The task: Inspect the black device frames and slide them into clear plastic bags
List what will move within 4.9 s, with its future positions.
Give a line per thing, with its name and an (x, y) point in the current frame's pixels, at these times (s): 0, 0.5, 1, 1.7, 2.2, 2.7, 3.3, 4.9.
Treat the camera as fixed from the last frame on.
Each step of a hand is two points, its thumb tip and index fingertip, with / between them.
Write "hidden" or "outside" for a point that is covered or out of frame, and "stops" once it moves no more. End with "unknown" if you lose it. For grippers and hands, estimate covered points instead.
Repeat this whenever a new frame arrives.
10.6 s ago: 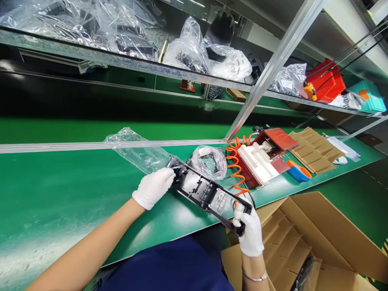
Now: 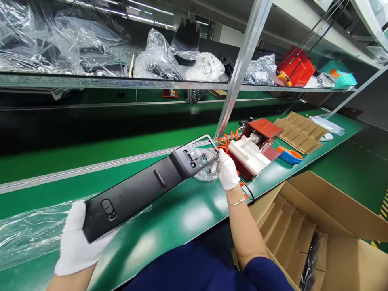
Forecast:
long black device frame: (153, 182) (171, 183) (175, 212) (216, 192) (195, 197) (193, 201) (153, 200) (171, 200)
clear plastic bag: (48, 229) (48, 229) (48, 229) (45, 228) (44, 227) (76, 212) (114, 202) (163, 201)
left hand: (89, 205)/(97, 194) (97, 194)/(129, 189) (124, 249)/(140, 215) (149, 196)/(140, 199) (128, 201)/(128, 206) (148, 207)/(146, 216) (177, 202)/(177, 207) (134, 204)/(144, 192)
right hand: (219, 149)/(208, 150) (232, 158)/(224, 159) (240, 167)/(223, 166) (255, 202)/(255, 184) (235, 198)/(235, 183) (228, 200)/(227, 185) (191, 207)/(196, 187) (210, 208)/(208, 211)

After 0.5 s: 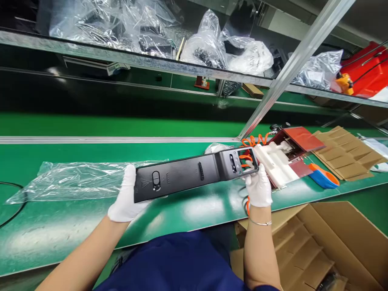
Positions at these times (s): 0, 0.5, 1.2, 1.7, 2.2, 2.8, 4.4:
long black device frame: (195, 172) (195, 201) (234, 194) (213, 192) (209, 195) (174, 183) (189, 187)
clear plastic bag: (85, 181) (85, 181) (94, 179) (94, 179) (117, 174) (146, 175) (185, 187)
left hand: (134, 164)/(158, 167) (149, 219)/(166, 194) (170, 178)/(162, 178) (153, 177)/(152, 182) (169, 188)/(166, 195) (195, 191)/(194, 196) (159, 181)/(169, 173)
right hand: (262, 164)/(251, 163) (268, 176)/(247, 170) (278, 219)/(281, 199) (255, 207)/(257, 191) (247, 206)/(248, 191) (208, 200)/(215, 182) (225, 207)/(221, 209)

